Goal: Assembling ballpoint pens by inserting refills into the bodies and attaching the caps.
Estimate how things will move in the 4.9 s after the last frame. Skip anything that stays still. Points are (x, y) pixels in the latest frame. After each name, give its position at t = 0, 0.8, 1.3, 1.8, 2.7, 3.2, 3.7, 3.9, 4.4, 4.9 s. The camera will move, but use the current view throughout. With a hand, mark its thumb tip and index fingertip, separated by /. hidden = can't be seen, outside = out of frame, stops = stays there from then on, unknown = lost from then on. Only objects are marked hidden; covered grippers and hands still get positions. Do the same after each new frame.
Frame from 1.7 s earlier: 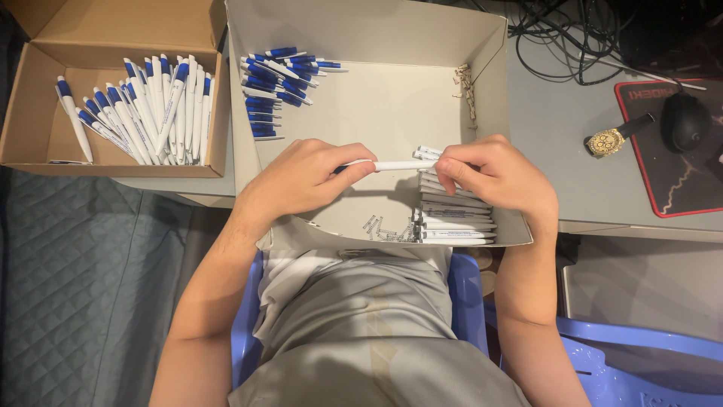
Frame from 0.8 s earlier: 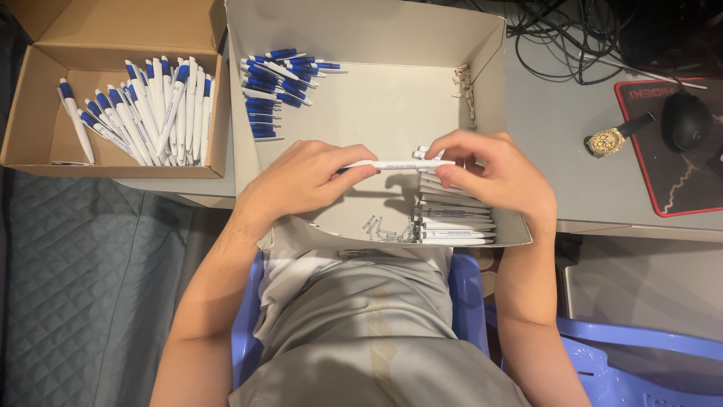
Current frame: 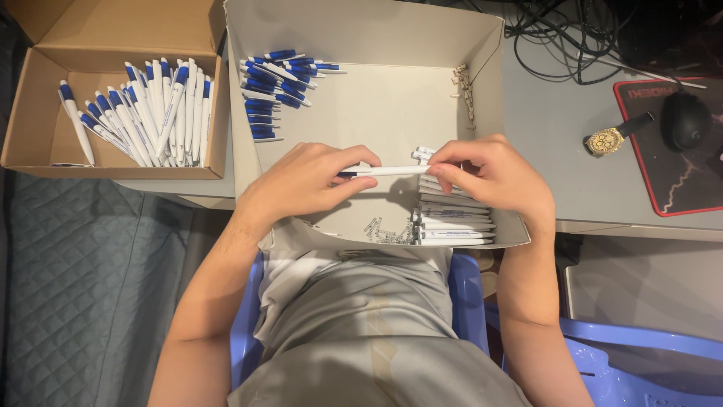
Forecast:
left hand: (372, 184)/(377, 173) (371, 167)/(371, 179) (371, 184)/(377, 176) (373, 178)/(373, 183) (374, 174)/(377, 181) (376, 190)/(379, 183) (376, 180)/(376, 185) (376, 175)/(369, 189) (377, 187)/(371, 191) (376, 175)/(358, 193)
right hand: (437, 167)/(427, 177) (434, 172)/(418, 169) (431, 167)/(433, 192) (434, 173)/(421, 171) (433, 174)/(417, 173) (425, 167)/(432, 195) (430, 180)/(418, 175) (428, 176)/(417, 183) (427, 169)/(434, 194) (426, 183)/(415, 177)

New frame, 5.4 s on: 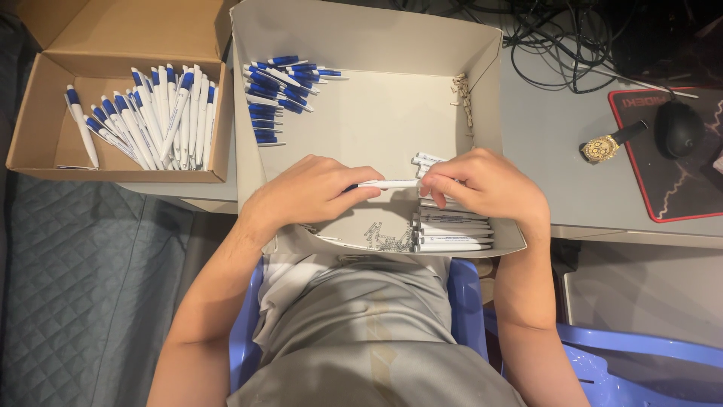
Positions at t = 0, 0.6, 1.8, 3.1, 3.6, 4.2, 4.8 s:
white pen with blue grip: (385, 184) (386, 184) (385, 186) (385, 184) (387, 163) (232, 52) (143, 48)
left hand: (378, 190)/(369, 198) (378, 198)/(369, 198) (376, 194)/(373, 197) (378, 190)/(376, 196) (368, 162)/(378, 147) (191, 23)/(181, 7) outside

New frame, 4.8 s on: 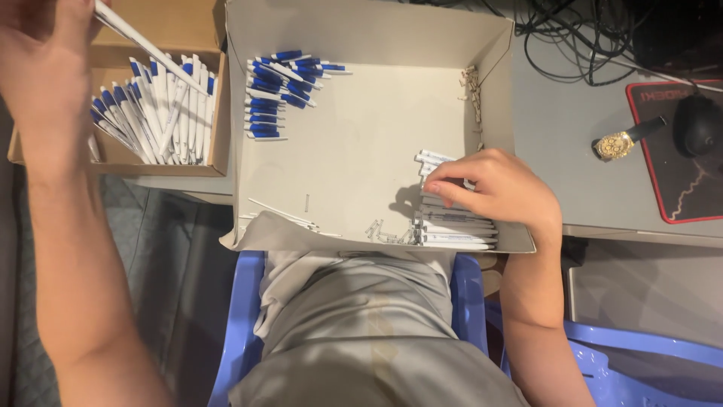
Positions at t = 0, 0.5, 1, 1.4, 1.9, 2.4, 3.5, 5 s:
white pen with blue grip: (141, 41) (149, 49) (147, 58) (166, 93) hidden hidden hidden hidden
left hand: outside outside outside/(92, 30) (183, 74)/(165, 48) (214, 54)/(201, 43) (308, 203)/(286, 194) (355, 213)/(331, 221) (362, 202)/(369, 200)
right hand: (431, 186)/(432, 196) (432, 185)/(432, 195) (432, 187)/(436, 198) (432, 193)/(433, 198) (439, 222)/(449, 218) (437, 230)/(439, 214) (436, 226)/(446, 216) (435, 222)/(449, 214)

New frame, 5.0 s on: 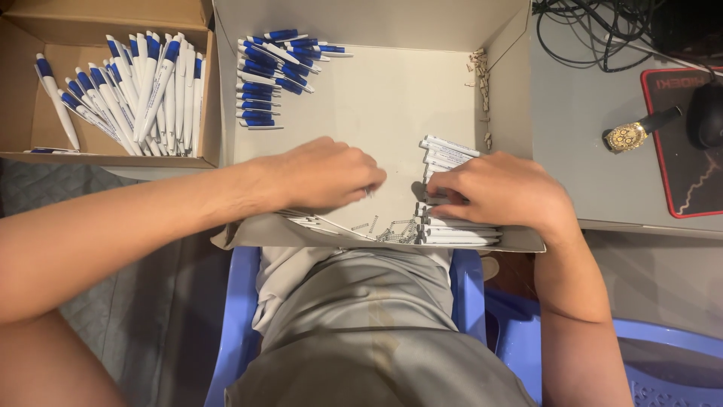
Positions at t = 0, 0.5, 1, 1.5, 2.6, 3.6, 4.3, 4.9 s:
thin white ink refill: hidden hidden (304, 214) (304, 213) (355, 145) (370, 151) (379, 149) (344, 123)
small metal spring: (368, 190) (344, 181) hidden hidden (388, 148) (390, 151) (389, 148) (359, 125)
small metal spring: (371, 194) (355, 194) hidden hidden hidden hidden hidden hidden
white pen barrel: (453, 146) (453, 146) (453, 146) (453, 146) hidden hidden hidden (436, 133)
left hand: (361, 192)/(367, 189) (295, 223)/(293, 214) (293, 217)/(288, 217) (291, 222)/(280, 214) (359, 148)/(344, 160) (365, 154)/(355, 167) (372, 149)/(366, 161) (342, 129)/(351, 121)
right hand: (437, 213)/(452, 205) (435, 211)/(429, 199) (380, 200)/(370, 190) (349, 235)/(343, 220) (402, 159)/(404, 153) (410, 161)/(411, 156) (408, 155)/(405, 150) (440, 139)/(437, 135)

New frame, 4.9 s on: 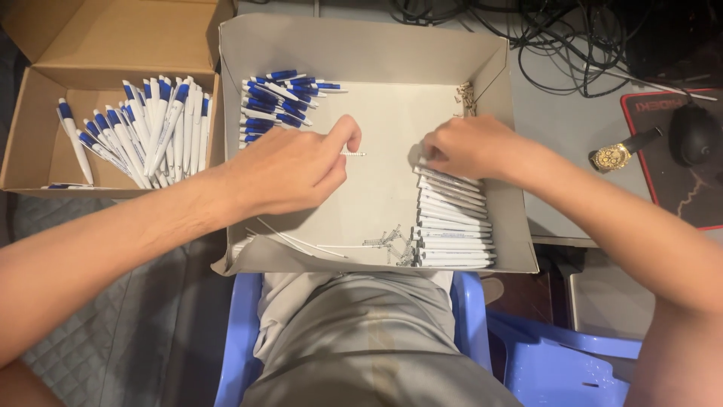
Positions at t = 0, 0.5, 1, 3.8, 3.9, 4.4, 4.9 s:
thin white ink refill: (339, 153) (341, 156) (352, 162) hidden hidden hidden hidden
small metal spring: (355, 154) (363, 156) (371, 164) hidden hidden hidden hidden
white pen barrel: (427, 159) (420, 144) (407, 171) (389, 162) (390, 163) (385, 172) (387, 160)
left hand: (337, 159)/(345, 151) (348, 157)/(349, 152) (355, 170)/(347, 169) (227, 362)/(231, 336) (246, 333)/(247, 304) (377, 177)/(387, 166) (380, 169)/(388, 165)
right hand: (432, 164)/(430, 160) (417, 149)/(414, 145) (399, 178)/(398, 169) (392, 176)/(392, 168) (393, 177)/(393, 169) (389, 192)/(374, 182) (384, 185)/(386, 183)

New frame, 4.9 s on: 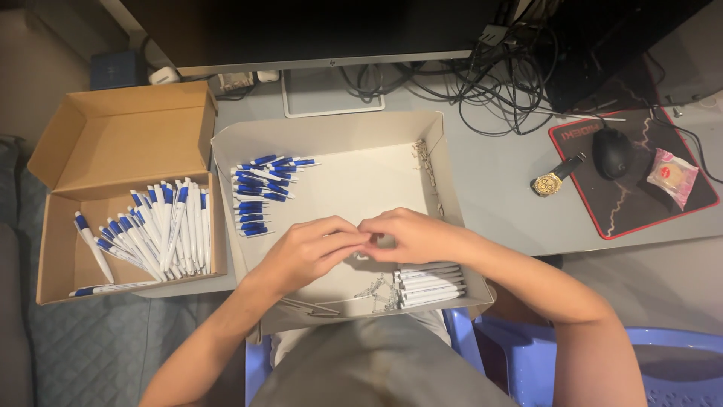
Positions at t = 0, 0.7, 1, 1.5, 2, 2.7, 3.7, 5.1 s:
white pen barrel: (364, 246) (354, 240) (351, 237) (344, 232) (343, 235) (341, 236) (342, 234) (349, 238)
left hand: (359, 247)/(366, 244) (349, 234)/(354, 231) (351, 233)/(358, 230) stops
right hand: (366, 254)/(367, 251) (430, 178)/(424, 175) (432, 176)/(423, 170) (423, 174)/(412, 168) (371, 225)/(361, 226) (369, 230)/(360, 234) (368, 230)/(359, 234) (365, 229)/(354, 232)

